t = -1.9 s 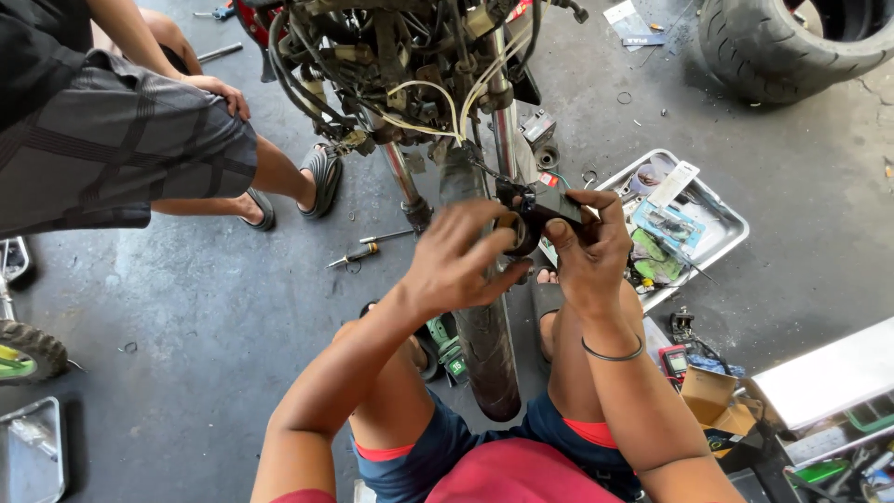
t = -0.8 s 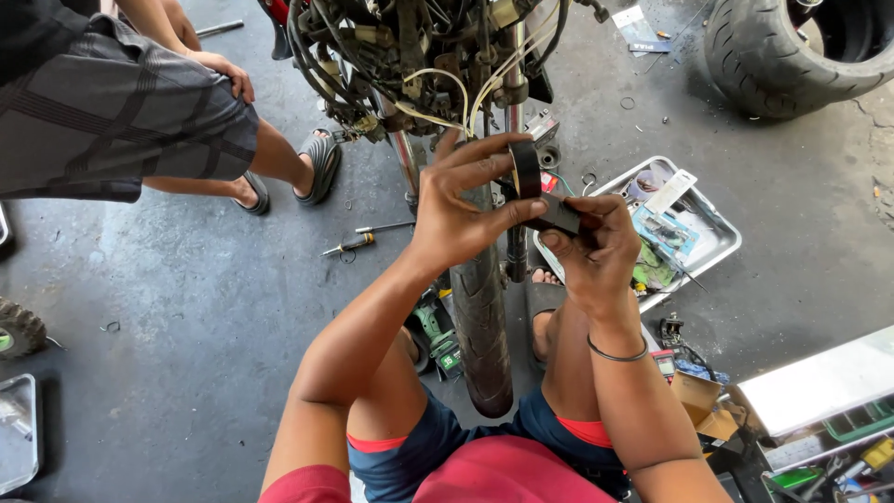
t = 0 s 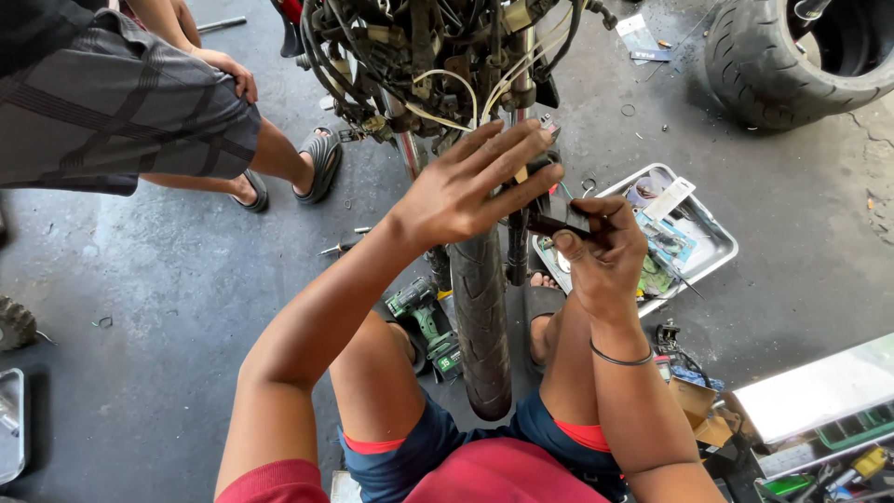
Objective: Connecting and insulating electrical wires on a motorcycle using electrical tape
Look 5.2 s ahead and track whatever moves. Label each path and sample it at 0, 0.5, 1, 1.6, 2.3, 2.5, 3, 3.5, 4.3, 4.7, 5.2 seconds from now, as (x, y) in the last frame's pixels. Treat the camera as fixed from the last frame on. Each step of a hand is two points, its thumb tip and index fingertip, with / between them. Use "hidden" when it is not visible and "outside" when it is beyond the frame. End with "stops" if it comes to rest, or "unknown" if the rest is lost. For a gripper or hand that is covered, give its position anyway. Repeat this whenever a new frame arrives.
roll of black electrical tape: (528, 182) (512, 220) (522, 238) (522, 157) (519, 229) (520, 219) (527, 208) hidden hidden hidden (469, 214)
small black electrical module: (559, 221) (575, 214) (572, 205) (551, 221) (574, 209) (573, 210) (576, 209) (570, 211) (572, 206) (531, 246) (444, 264)
left hand: (525, 176)/(564, 176) (511, 251)/(555, 161) (518, 242)/(550, 233) (548, 184)/(520, 138) (506, 237)/(551, 196) (531, 258)/(544, 193) (548, 229)/(551, 200) (521, 213)/(540, 169) (532, 205)/(541, 186) (500, 212)/(515, 205) (427, 219)/(434, 220)
right hand: (558, 234)/(580, 205) (577, 226)/(597, 202) (577, 217)/(591, 193) (549, 244)/(574, 213) (572, 222)/(588, 197) (572, 226)/(588, 199) (581, 221)/(588, 198) (564, 227)/(588, 198) (574, 215)/(590, 190) (617, 196)/(563, 175) (468, 231)/(479, 209)

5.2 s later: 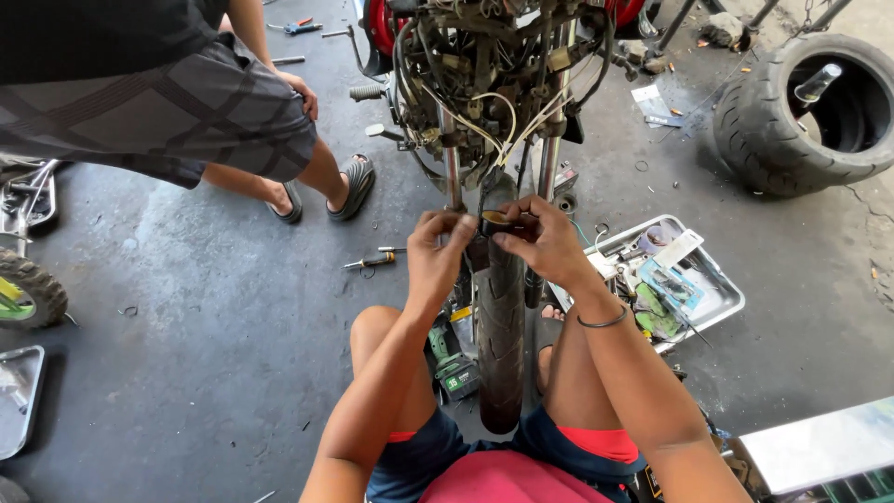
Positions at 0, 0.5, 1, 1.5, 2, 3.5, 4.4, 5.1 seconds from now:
roll of black electrical tape: (499, 222) (499, 214) (593, 267) (687, 320) (653, 365) (658, 343) (523, 172) (532, 184)
small black electrical module: (478, 253) (484, 251) hidden hidden hidden (486, 226) stops
left hand: (464, 218)/(468, 223) (478, 217)/(484, 224) (501, 209)/(496, 210) (453, 190)/(425, 181) (456, 198)/(456, 208) (440, 126)/(453, 133) (465, 131)/(447, 108) (473, 138)/(479, 119)
right hand: (497, 237)/(508, 219) (487, 221)/(498, 229) (512, 231)/(512, 238) (691, 324)/(676, 352) (657, 353)/(634, 362) (675, 341)/(663, 334) (492, 164)/(504, 179) (503, 175)/(512, 185)

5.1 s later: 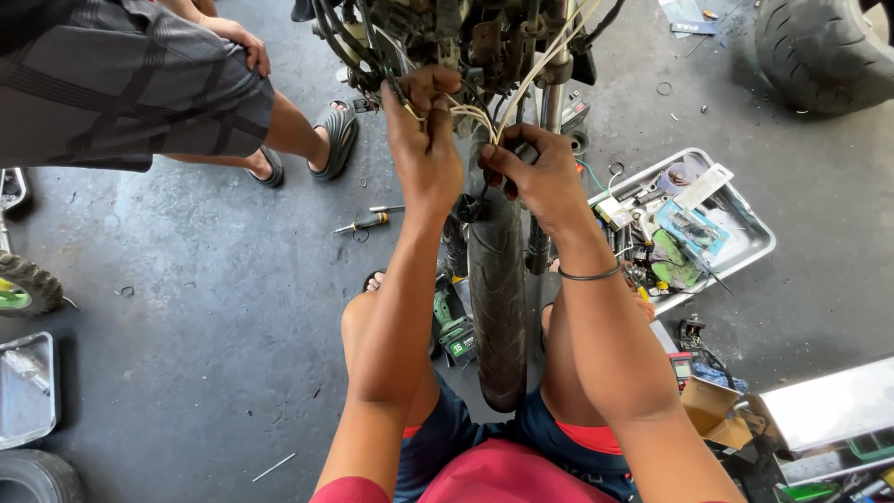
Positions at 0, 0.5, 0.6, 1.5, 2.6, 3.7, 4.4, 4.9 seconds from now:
roll of black electrical tape: (520, 156) (513, 178) (508, 177) (519, 129) (487, 116) (474, 103) (480, 108) (487, 104)
small black electrical module: (468, 210) (468, 210) (468, 210) (406, 167) (431, 64) outside hidden hidden
bundle of cream wires: (494, 134) (488, 129) (487, 125) (467, 92) (512, 83) (514, 76) (512, 74) (527, 62)
left hand: (438, 103)/(442, 79) (443, 100)/(414, 76) (418, 129)/(373, 94) (429, 120)/(428, 92) (424, 89)/(442, 82) (460, 10)/outside outside/(421, 26) (460, 9)/(447, 32)
right hand: (483, 147)/(495, 159) (486, 153)/(495, 164) (485, 148)/(484, 162) (483, 114)/(485, 115) (465, 102)/(476, 96) (461, 91)/(472, 94) (466, 85)/(478, 90) (475, 94)/(491, 86)

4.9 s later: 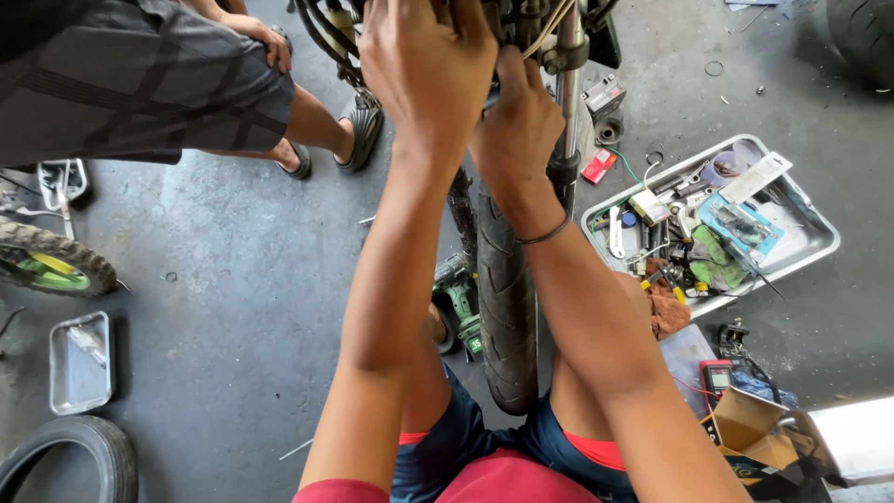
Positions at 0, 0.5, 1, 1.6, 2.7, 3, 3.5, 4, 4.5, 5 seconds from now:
roll of black electrical tape: (492, 95) hidden hidden (495, 88) (493, 89) (498, 86) (603, 51) (580, 44) (593, 48) (590, 39)
bundle of cream wires: (531, 49) (552, 38) (546, 43) (541, 44) (534, 48) (533, 46) (514, 54) (509, 58) (506, 66) (506, 72)
left hand: outside/(434, 19) outside outside outside/(376, 43) outside/(390, 1) outside outside outside outside outside
right hand: (479, 84)/(496, 75) (495, 84)/(496, 65) (486, 80)/(504, 86) (467, 68)/(484, 68) (465, 72)/(482, 73) (466, 67)/(480, 68) (563, 17)/(558, 20) (532, 16)/(544, 28) (552, 26)/(564, 34) (545, 24)/(559, 20)

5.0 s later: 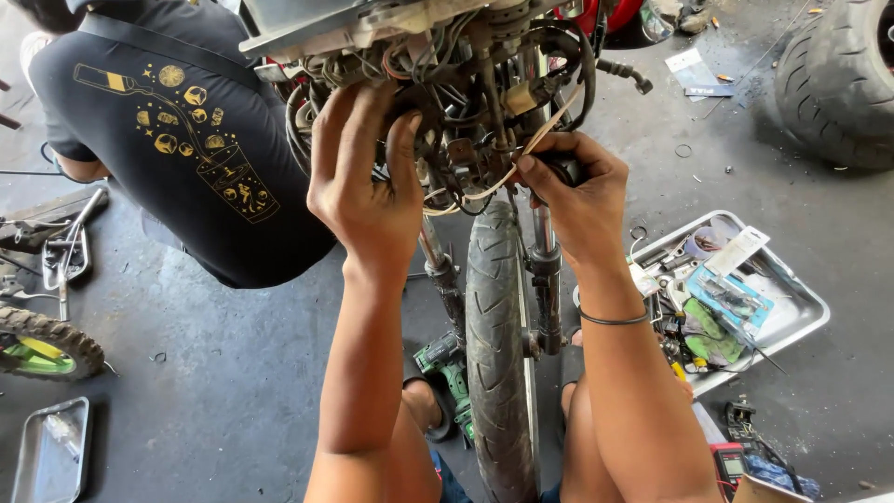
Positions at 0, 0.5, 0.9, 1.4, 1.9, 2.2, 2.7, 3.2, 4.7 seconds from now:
roll of black electrical tape: (562, 169) (560, 169) (561, 169) (570, 174) (565, 187) (568, 184) (601, 187) (626, 169) outside
bundle of cream wires: (489, 191) (487, 192) (488, 194) (486, 194) (492, 194) (492, 191) (466, 211) stops
left hand: (403, 109)/(386, 86) (390, 114)/(388, 79) (381, 117)/(376, 88) (368, 115)/(377, 87) (388, 105)/(377, 94) (402, 108)/(367, 93) (241, 100)/(274, 104) (337, 191)/(345, 190) (331, 198)/(336, 180)
right hand: (521, 157)/(533, 152) (519, 154)/(531, 150) (521, 156)/(541, 156) (532, 161)/(541, 159) (565, 152)/(550, 163) (568, 147)/(552, 160) (619, 140)/(600, 150) (651, 135)/(629, 139) outside

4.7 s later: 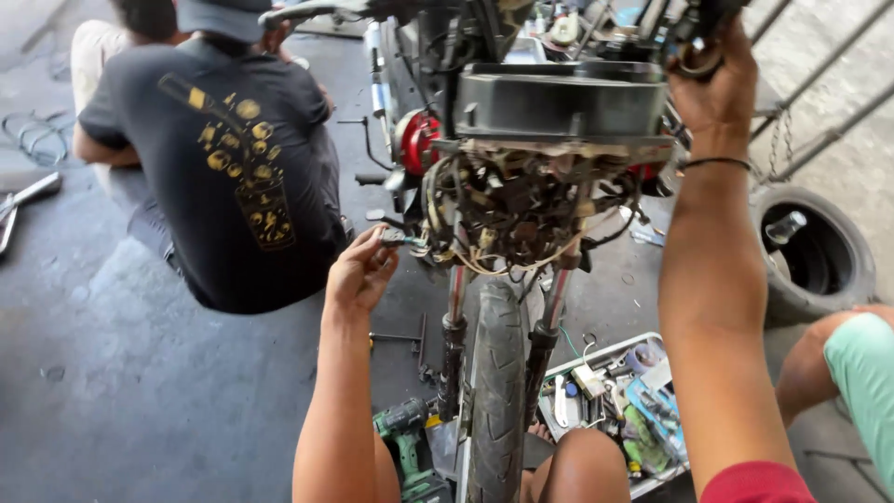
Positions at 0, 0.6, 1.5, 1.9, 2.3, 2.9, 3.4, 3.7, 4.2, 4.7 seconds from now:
roll of black electrical tape: (698, 60) (692, 57) (698, 55) (687, 53) (692, 72) (810, 296) (660, 293) (610, 292) (617, 257) (611, 274)
small black electrical module: (517, 196) (517, 196) (517, 196) (517, 196) (517, 196) (517, 196) (517, 196) (517, 196) (496, 228) (523, 363)
bundle of cream wires: (506, 271) (506, 271) (506, 271) (506, 271) (506, 271) (506, 271) (506, 271) (506, 271) (542, 262) (527, 278)
left hand: (378, 236)/(383, 223) (383, 230)/(389, 219) (385, 231)/(392, 221) (375, 229)/(381, 223) (385, 234)/(383, 231) (373, 215)/(378, 216) (409, 235)/(424, 244) (506, 247)/(500, 248) (541, 269)/(547, 266) (554, 306)/(522, 303)
right hand: (729, 14)/(703, 3) (725, 13)/(686, 2) (729, 13)/(705, 4) (695, 41)/(690, 10) (730, 41)/(711, 14) (797, 255)/(779, 253) (643, 275)/(637, 278) (586, 273)/(586, 272) (599, 231)/(602, 223) (614, 247)/(607, 247)

